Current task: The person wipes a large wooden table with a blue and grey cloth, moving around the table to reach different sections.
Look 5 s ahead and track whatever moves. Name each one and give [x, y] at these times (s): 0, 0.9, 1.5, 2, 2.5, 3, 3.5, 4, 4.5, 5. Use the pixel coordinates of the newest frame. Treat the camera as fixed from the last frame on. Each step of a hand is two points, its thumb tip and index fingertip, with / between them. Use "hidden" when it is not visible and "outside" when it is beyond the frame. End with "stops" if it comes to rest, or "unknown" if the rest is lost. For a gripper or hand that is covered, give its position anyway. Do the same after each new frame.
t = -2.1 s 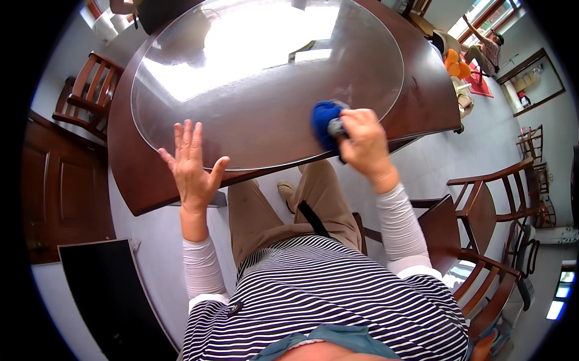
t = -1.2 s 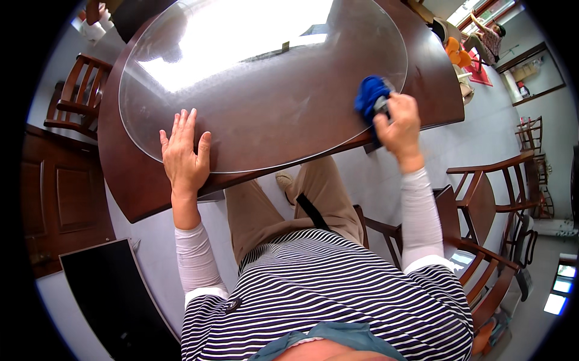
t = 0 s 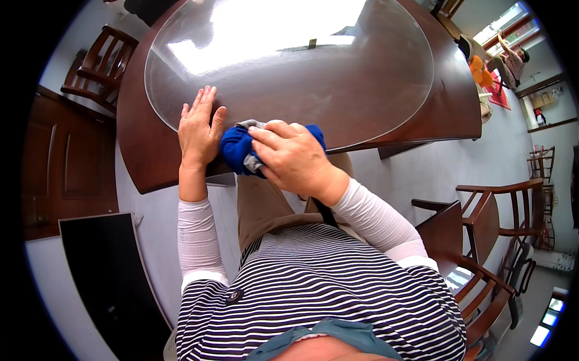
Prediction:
blue and grey cloth: [253, 148] [275, 134] [413, 98] [285, 135] [426, 91] [451, 151] [401, 181] [405, 177] [267, 122] [409, 79]
round glass turntable: [289, 58] [303, 51] [297, 57] [299, 56] [299, 53] [297, 52] [297, 52] [297, 52] [297, 52] [292, 51]
left hand: [223, 108]/[214, 88] [265, 128]/[242, 95] [247, 120]/[233, 95] [226, 117]/[218, 93] [214, 114]/[209, 91] [225, 115]/[221, 93] [395, 177]/[401, 171] [358, 201]/[371, 178] [228, 112]/[209, 95] [228, 114]/[210, 97]
right hand: [270, 160]/[262, 142] [277, 163]/[280, 140] [418, 112]/[422, 104] [302, 159]/[306, 133] [434, 92]/[435, 91] [481, 144]/[463, 127] [398, 188]/[411, 167] [426, 168]/[421, 155] [262, 133]/[260, 103] [403, 71]/[411, 60]

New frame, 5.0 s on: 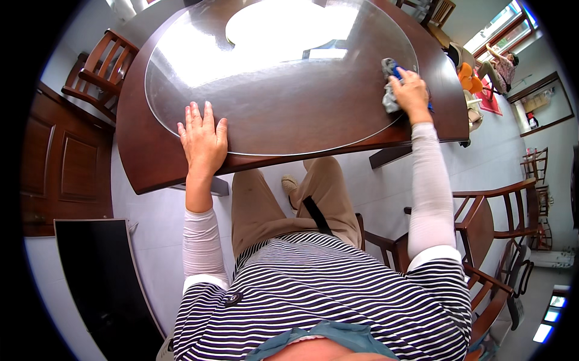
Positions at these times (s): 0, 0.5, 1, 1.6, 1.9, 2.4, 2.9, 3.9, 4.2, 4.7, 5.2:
blue and grey cloth: [394, 87] [321, 116] [425, 106] [425, 107] [343, 113] [401, 145] [355, 165] [403, 130] [438, 99] [412, 117] [419, 60]
round glass turntable: [282, 61] [287, 65] [292, 60] [301, 60] [301, 60] [301, 60] [289, 55] [290, 61] stops
left hand: [221, 120]/[205, 104] [213, 119]/[197, 103] [245, 114]/[222, 95] [312, 151]/[301, 100] [296, 153]/[288, 103] [284, 153]/[288, 121] [272, 144]/[288, 132] [255, 159]/[249, 123] [246, 155]/[225, 120] [240, 160]/[224, 130] [237, 163]/[216, 135]
right hand: [389, 78]/[397, 68] [325, 123]/[326, 98] [433, 101]/[440, 95] [429, 104]/[438, 100] [349, 121]/[353, 103] [423, 141]/[410, 131] [379, 156]/[366, 153] [407, 136]/[413, 122] [438, 93]/[445, 91] [413, 121]/[421, 107] [423, 63]/[427, 60]

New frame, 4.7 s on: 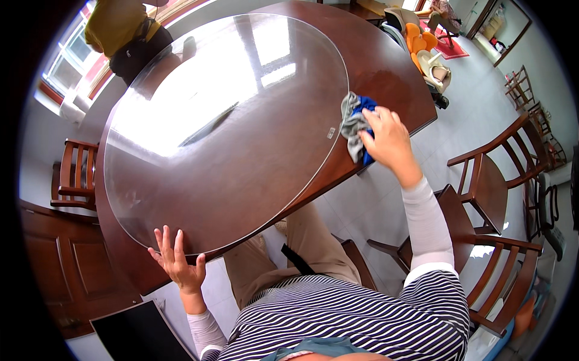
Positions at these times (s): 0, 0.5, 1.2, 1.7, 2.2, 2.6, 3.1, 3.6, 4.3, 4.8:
blue and grey cloth: [358, 126] [351, 49] [400, 121] [385, 61] [351, 133] [397, 90] [335, 156] [389, 114] [250, 259] [194, 294]
left hand: [202, 252]/[178, 231] [199, 257]/[175, 237] [201, 252]/[177, 231] [202, 251]/[179, 232] [200, 247]/[178, 228] [200, 247]/[178, 229] [202, 246]/[181, 227] [201, 244]/[181, 227] [205, 257]/[181, 238] [186, 294]/[196, 267]
right hand: [361, 131]/[365, 109] [355, 50]/[359, 44] [403, 132]/[407, 114] [380, 63]/[384, 58] [349, 143]/[348, 126] [397, 96]/[399, 87] [335, 168]/[338, 154] [395, 119]/[398, 112] [263, 261]/[261, 249] [209, 306]/[182, 290]

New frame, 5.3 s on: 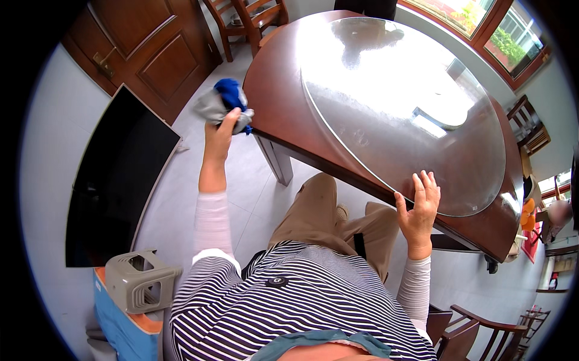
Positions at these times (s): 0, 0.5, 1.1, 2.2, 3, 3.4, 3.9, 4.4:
blue and grey cloth: [225, 106] [298, 112] [258, 64] [336, 162] [337, 162] [340, 159] [401, 221] [427, 232]
left hand: [234, 116]/[241, 108] [285, 114]/[298, 101] [251, 66]/[253, 55] [326, 172]/[339, 153] [327, 166]/[333, 149] [333, 157]/[327, 138] [396, 226]/[399, 203] [388, 235]/[418, 221]
right hand: [397, 193]/[414, 174] [400, 197]/[415, 182] [403, 201]/[419, 185] [378, 187]/[387, 172] [412, 216]/[420, 205] [410, 216]/[421, 206] [414, 230]/[427, 213] [443, 233]/[443, 211]

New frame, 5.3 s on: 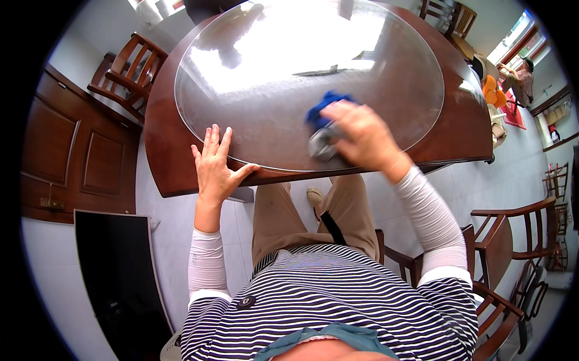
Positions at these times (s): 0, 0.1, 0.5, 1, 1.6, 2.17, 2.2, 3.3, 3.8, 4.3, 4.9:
blue and grey cloth: [329, 126] [383, 90] [310, 94] [408, 61] [281, 107] [292, 97] [281, 111] [318, 81] [287, 141] [297, 44] [257, 114]
left hand: [256, 165]/[227, 130] [257, 166]/[227, 129] [261, 166]/[229, 128] [265, 167]/[234, 128] [264, 164]/[232, 127] [263, 164]/[232, 127] [263, 165]/[232, 128] [265, 170]/[231, 131] [267, 168]/[235, 130] [269, 167]/[235, 129] [270, 169]/[216, 123]
right hand: [341, 134]/[334, 108] [389, 101]/[391, 79] [316, 109]/[307, 87] [400, 63]/[409, 52] [292, 102]/[283, 90] [298, 106]/[298, 83] [286, 125]/[282, 100] [317, 81]/[317, 62] [295, 154]/[281, 126] [291, 42]/[299, 29] [264, 115]/[256, 93]

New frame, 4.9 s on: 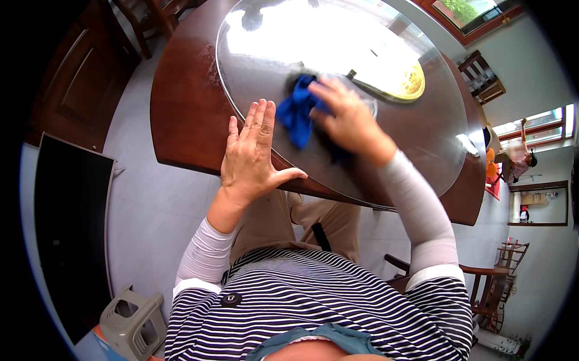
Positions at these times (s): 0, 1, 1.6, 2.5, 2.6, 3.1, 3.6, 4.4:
blue and grey cloth: [308, 108] [374, 98] [379, 164] [378, 138] [377, 172] [388, 72] [378, 158] [402, 105]
left hand: [301, 175]/[269, 101] [299, 173]/[268, 101] [303, 176]/[280, 107] [296, 160]/[278, 115] [297, 158]/[277, 113] [301, 170]/[286, 120] [292, 145]/[272, 107] [295, 154]/[268, 108]
right hand: [315, 113]/[316, 85] [379, 103]/[385, 84] [377, 181]/[385, 153] [380, 153]/[389, 127] [376, 188]/[386, 160] [389, 70]/[398, 61] [373, 172]/[386, 145] [402, 109]/[412, 96]

